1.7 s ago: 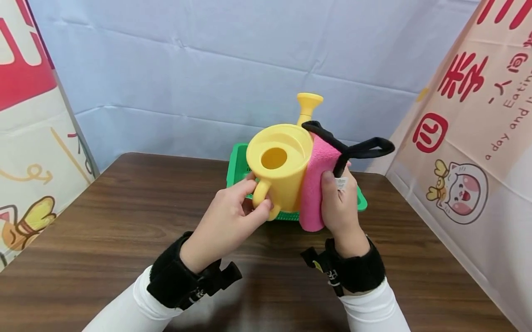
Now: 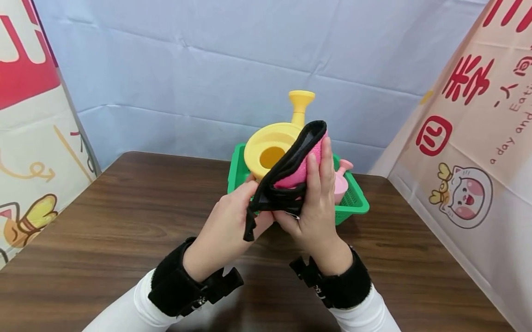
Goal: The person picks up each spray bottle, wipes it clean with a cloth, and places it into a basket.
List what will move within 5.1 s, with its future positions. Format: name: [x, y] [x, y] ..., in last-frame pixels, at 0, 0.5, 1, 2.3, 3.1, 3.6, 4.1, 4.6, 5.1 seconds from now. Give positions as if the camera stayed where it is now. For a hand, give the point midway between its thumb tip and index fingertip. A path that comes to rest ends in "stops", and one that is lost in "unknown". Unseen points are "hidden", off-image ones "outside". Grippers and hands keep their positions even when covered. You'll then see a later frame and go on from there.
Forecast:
yellow watering can: [274, 152] [281, 165] [278, 164] [280, 164] [293, 170] [292, 163] [281, 152] [281, 157] [292, 167]
pink cloth with black trim: [297, 170] [313, 180] [309, 178] [310, 180] [337, 178] [336, 178] [312, 180] [313, 181] [339, 179]
left hand: [281, 204] [271, 211] [271, 208] [273, 208] [278, 211] [275, 204] [271, 194] [275, 202] [275, 211]
right hand: [291, 183] [326, 160] [314, 168] [312, 175] [333, 176] [329, 178] [316, 168] [321, 164] [332, 186]

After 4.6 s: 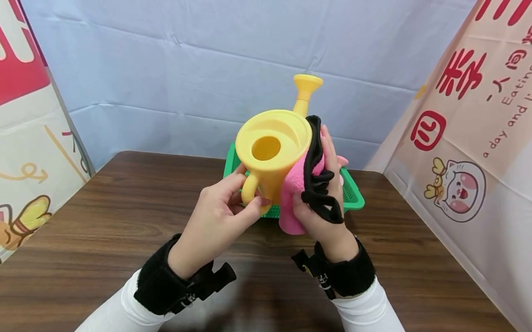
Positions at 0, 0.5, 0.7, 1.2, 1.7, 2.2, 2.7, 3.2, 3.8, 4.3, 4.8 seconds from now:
yellow watering can: [274, 154] [284, 164] [282, 164] [274, 153] [279, 162] [283, 165] [275, 157] [276, 158] [262, 142] [264, 144] [272, 151]
pink cloth with black trim: [305, 177] [331, 175] [327, 175] [299, 174] [308, 181] [316, 178] [298, 174] [314, 176] [292, 174] [292, 174] [299, 177]
left hand: [268, 199] [268, 208] [268, 206] [271, 205] [269, 210] [270, 211] [277, 210] [270, 197] [257, 185] [261, 187] [267, 196]
right hand: [313, 160] [325, 182] [320, 183] [300, 170] [314, 163] [314, 171] [299, 171] [312, 168] [292, 168] [294, 166] [306, 163]

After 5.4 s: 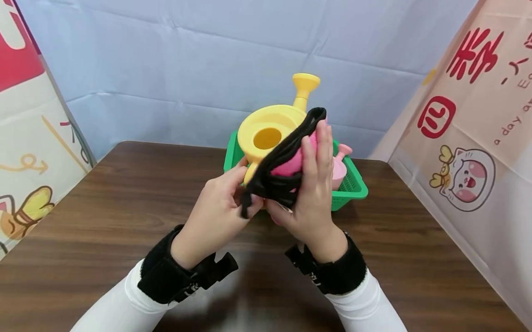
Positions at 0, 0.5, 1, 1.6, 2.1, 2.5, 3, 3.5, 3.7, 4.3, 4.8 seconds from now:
yellow watering can: [269, 136] [283, 155] [275, 140] [283, 158] [269, 155] [245, 155] [256, 149] [250, 150] [249, 155] [249, 157] [252, 145]
pink cloth with black trim: [290, 160] [317, 171] [294, 163] [314, 178] [305, 179] [264, 178] [298, 174] [278, 168] [286, 175] [287, 172] [287, 169]
left hand: [267, 191] [265, 198] [271, 196] [267, 199] [255, 195] [260, 189] [251, 186] [264, 176] [253, 187] [262, 185] [248, 183]
right hand: [292, 161] [317, 156] [292, 164] [318, 159] [305, 154] [260, 184] [309, 148] [277, 171] [291, 161] [283, 164] [284, 168]

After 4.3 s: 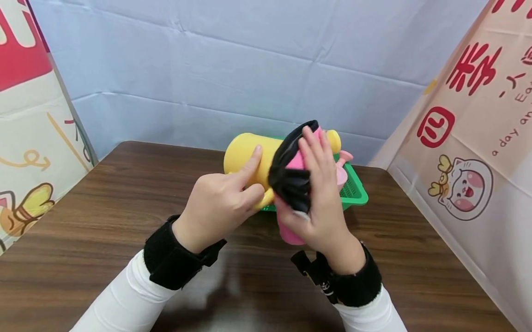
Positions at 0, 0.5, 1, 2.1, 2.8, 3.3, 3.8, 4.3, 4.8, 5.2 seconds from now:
yellow watering can: [256, 160] [261, 148] [255, 148] [286, 140] [270, 167] [262, 170] [268, 177] [273, 182] [275, 184] [275, 188]
pink cloth with black trim: [295, 175] [296, 172] [289, 167] [334, 172] [323, 159] [310, 171] [321, 157] [335, 148] [338, 155] [371, 152]
left hand: [268, 188] [256, 185] [253, 184] [254, 184] [249, 171] [239, 155] [245, 166] [257, 176] [259, 180] [249, 172]
right hand: [291, 167] [293, 171] [286, 174] [326, 165] [336, 139] [313, 167] [331, 141] [345, 136] [349, 137] [381, 139]

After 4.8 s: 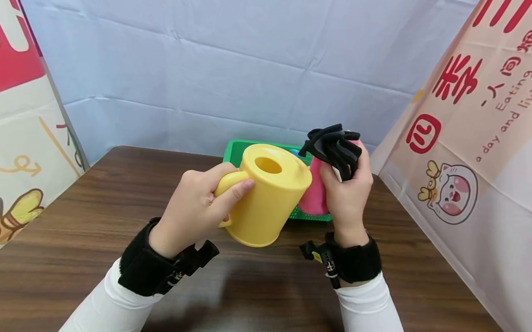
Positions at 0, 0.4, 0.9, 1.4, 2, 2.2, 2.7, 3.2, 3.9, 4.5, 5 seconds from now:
yellow watering can: [268, 194] [267, 198] [270, 191] [267, 170] [285, 192] [285, 191] [285, 188] [277, 159] [272, 167] [278, 176] [274, 170]
pink cloth with black trim: [328, 163] [360, 160] [346, 166] [342, 163] [327, 187] [331, 188] [341, 189] [338, 171] [322, 183] [339, 177] [329, 180]
left hand: [252, 190] [242, 182] [247, 209] [242, 192] [267, 210] [264, 209] [264, 206] [252, 171] [245, 173] [250, 177] [250, 174]
right hand: [339, 147] [369, 148] [348, 151] [347, 149] [325, 168] [329, 166] [343, 160] [348, 157] [323, 163] [343, 152] [335, 154]

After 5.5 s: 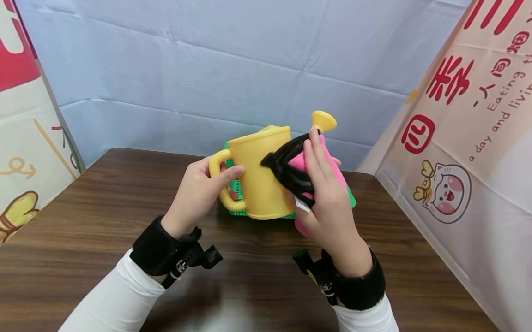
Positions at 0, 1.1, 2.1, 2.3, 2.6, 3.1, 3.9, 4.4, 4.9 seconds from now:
yellow watering can: [263, 173] [244, 143] [256, 125] [254, 122] [254, 123] [274, 136] [260, 139] [275, 185] [278, 191]
pink cloth with black trim: [305, 171] [268, 166] [292, 177] [294, 173] [297, 167] [304, 175] [290, 163] [302, 189] [307, 190]
left hand: [242, 177] [241, 172] [233, 165] [238, 168] [248, 169] [262, 174] [266, 197] [270, 207] [273, 213]
right hand: [302, 163] [262, 182] [294, 162] unknown

